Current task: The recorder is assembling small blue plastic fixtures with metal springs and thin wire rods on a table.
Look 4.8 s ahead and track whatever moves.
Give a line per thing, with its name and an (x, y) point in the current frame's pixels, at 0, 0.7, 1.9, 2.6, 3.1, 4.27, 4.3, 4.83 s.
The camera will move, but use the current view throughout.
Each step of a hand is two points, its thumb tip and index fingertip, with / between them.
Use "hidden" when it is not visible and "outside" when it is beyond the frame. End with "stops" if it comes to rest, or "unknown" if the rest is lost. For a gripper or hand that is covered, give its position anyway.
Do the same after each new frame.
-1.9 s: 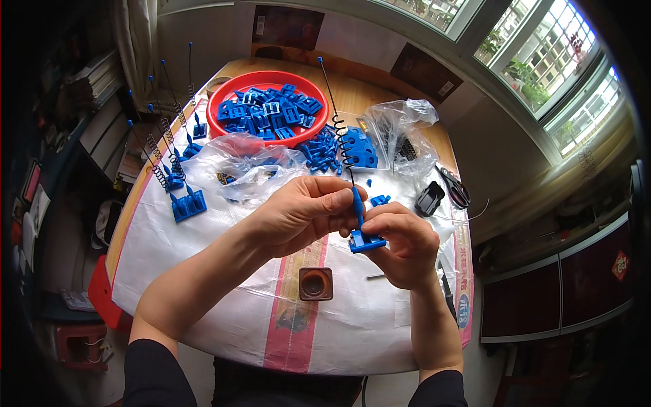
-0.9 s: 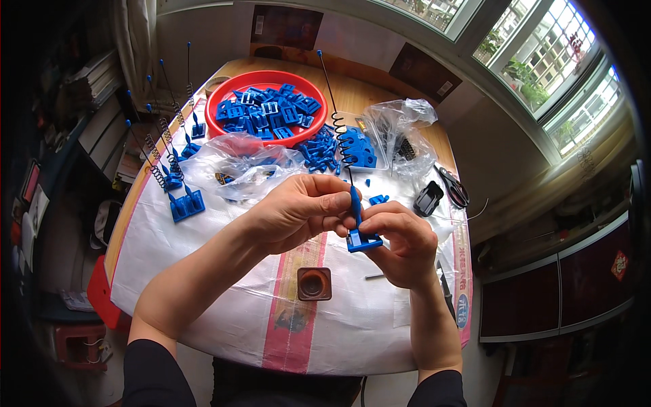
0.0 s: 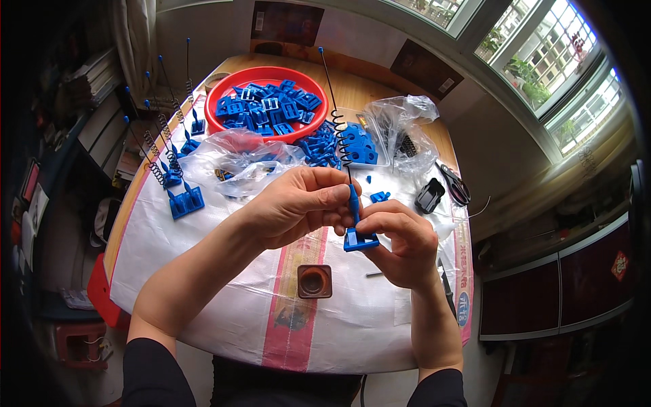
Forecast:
blue fixture with spring wire rod: (354, 199) (356, 200) (354, 198) (355, 199) (345, 200) (356, 230) (352, 230) (351, 227)
left hand: (342, 185)/(358, 192) (341, 185)/(355, 195) (340, 183)/(361, 186) (342, 184)/(352, 193) (348, 195)/(350, 188) (175, 115)/(182, 69) (108, 98)/(115, 63) (183, 116)/(184, 106)
right hand: (353, 244)/(358, 227) (355, 242)/(363, 222) (354, 242)/(362, 221) (360, 242)/(368, 217) (363, 227)/(361, 203) (362, 239)/(369, 207) (362, 241)/(368, 206) (475, 219)/(411, 176)

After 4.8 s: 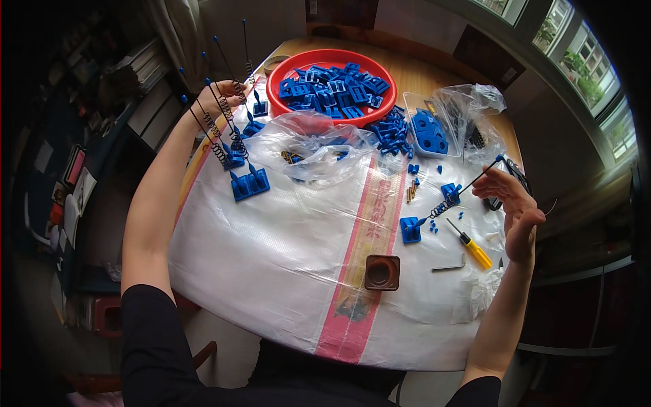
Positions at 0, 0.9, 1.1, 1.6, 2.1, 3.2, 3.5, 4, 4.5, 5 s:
blue fixture with spring wire rod: (256, 96) (97, 103) (318, 244) (384, 209) (396, 209) (369, 225) (371, 228) stops
left hand: (246, 98)/(246, 88) (89, 104)/(100, 86) (280, 189)/(299, 153) (355, 186)/(375, 194) (366, 182)/(386, 191) (359, 204)/(374, 208) (361, 207)/(372, 212) (361, 206)/(377, 213) (362, 209)/(376, 213) (364, 211)/(373, 215)
right hand: (547, 224)/(486, 170) (586, 229)/(543, 175) (532, 245)/(513, 216) (391, 246)/(395, 207) (414, 233)/(401, 225) (379, 260)/(365, 242) (373, 264)/(363, 244) (367, 275)/(367, 254) (365, 277)/(365, 248) (367, 281)/(363, 246)

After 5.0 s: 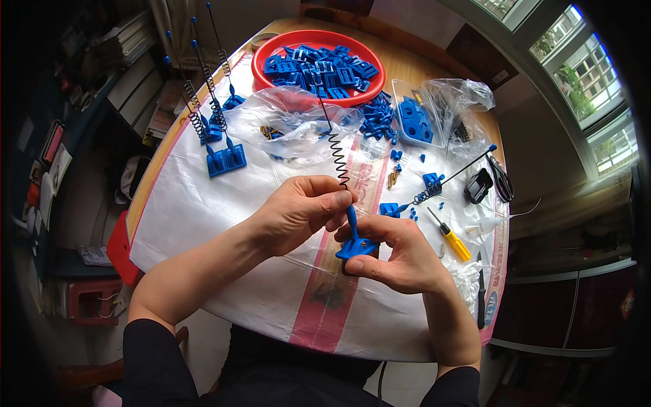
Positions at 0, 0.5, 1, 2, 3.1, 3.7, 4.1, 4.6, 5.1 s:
blue fixture with spring wire rod: (351, 216) (351, 218) (352, 219) (354, 229) (355, 231) (352, 230) (349, 230) (355, 227) (359, 227)
left hand: (344, 193)/(353, 198) (344, 195)/(351, 199) (344, 196)/(353, 201) (352, 210)/(355, 214) (349, 208)/(357, 216) (349, 207)/(358, 213) (342, 204)/(354, 215) (347, 206)/(355, 209) (345, 199)/(355, 208)
right hand: (345, 268)/(342, 230) (347, 271)/(342, 231) (349, 274)/(344, 236) (358, 233)/(347, 239) (362, 232)/(346, 240) (359, 239)/(347, 239) (358, 243)/(348, 242) (357, 243)/(342, 235) (362, 238)/(341, 239)

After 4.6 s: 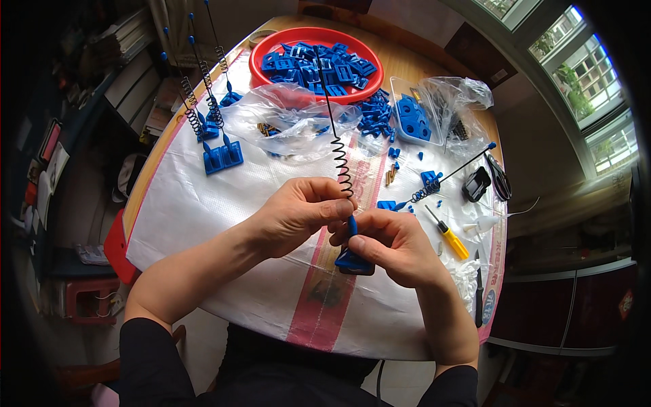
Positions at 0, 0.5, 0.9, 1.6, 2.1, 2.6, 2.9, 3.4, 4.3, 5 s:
blue fixture with spring wire rod: (352, 225) (356, 225) (356, 225) (357, 224) (356, 232) (347, 242) (350, 242) (32, 188) (232, 68) (233, 67)
left hand: (344, 204)/(352, 206) (343, 196)/(352, 205) (343, 199)/(353, 204) (345, 200)/(356, 204) (351, 212)/(360, 209) (343, 216)/(351, 216) (346, 218)/(350, 219) (99, 112)/(122, 103) (231, 60)/(233, 60) (183, 58)/(185, 51)
right hand: (354, 241)/(339, 233) (360, 236)/(338, 237) (362, 235)/(337, 238) (363, 236)/(341, 244) (356, 249)/(340, 245) (347, 256)/(337, 252) (347, 254)/(339, 253) (375, 242)/(353, 203) (347, 280)/(336, 253) (553, 300)/(512, 255)

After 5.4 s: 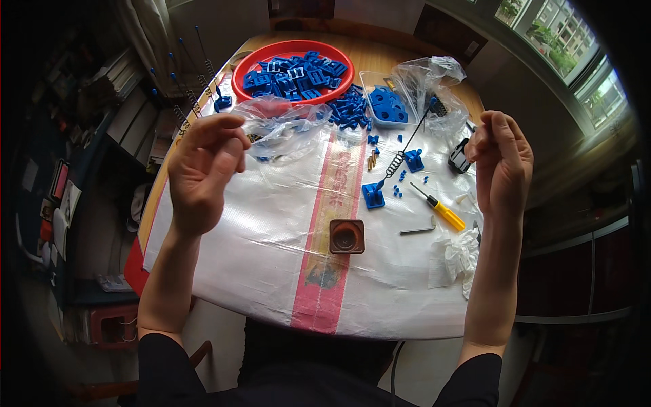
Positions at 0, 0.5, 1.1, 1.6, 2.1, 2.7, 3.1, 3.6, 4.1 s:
left hand: (232, 145)/(238, 120) (376, 186)/(380, 166) (365, 166)/(372, 170) (379, 178)/(385, 186) (383, 184)/(393, 189) (379, 186)/(389, 192) (380, 191)/(387, 195) stops
right hand: (501, 125)/(484, 115) (377, 197)/(381, 185) (381, 180)/(372, 193) (385, 233)/(389, 214) (390, 234)/(394, 214) (387, 235)/(388, 212) (384, 239)/(384, 217) stops

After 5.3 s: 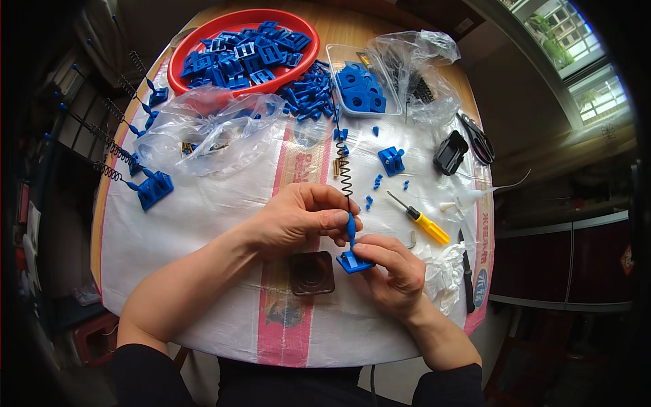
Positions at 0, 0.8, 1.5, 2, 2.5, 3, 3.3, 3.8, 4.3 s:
left hand: (344, 213)/(356, 212) (342, 213)/(355, 213) (344, 216)/(355, 217) (344, 218)/(353, 221) (345, 221)/(351, 224) (346, 220)/(355, 223) (346, 217)/(356, 217) (347, 220)/(355, 222) (351, 223)/(360, 226)

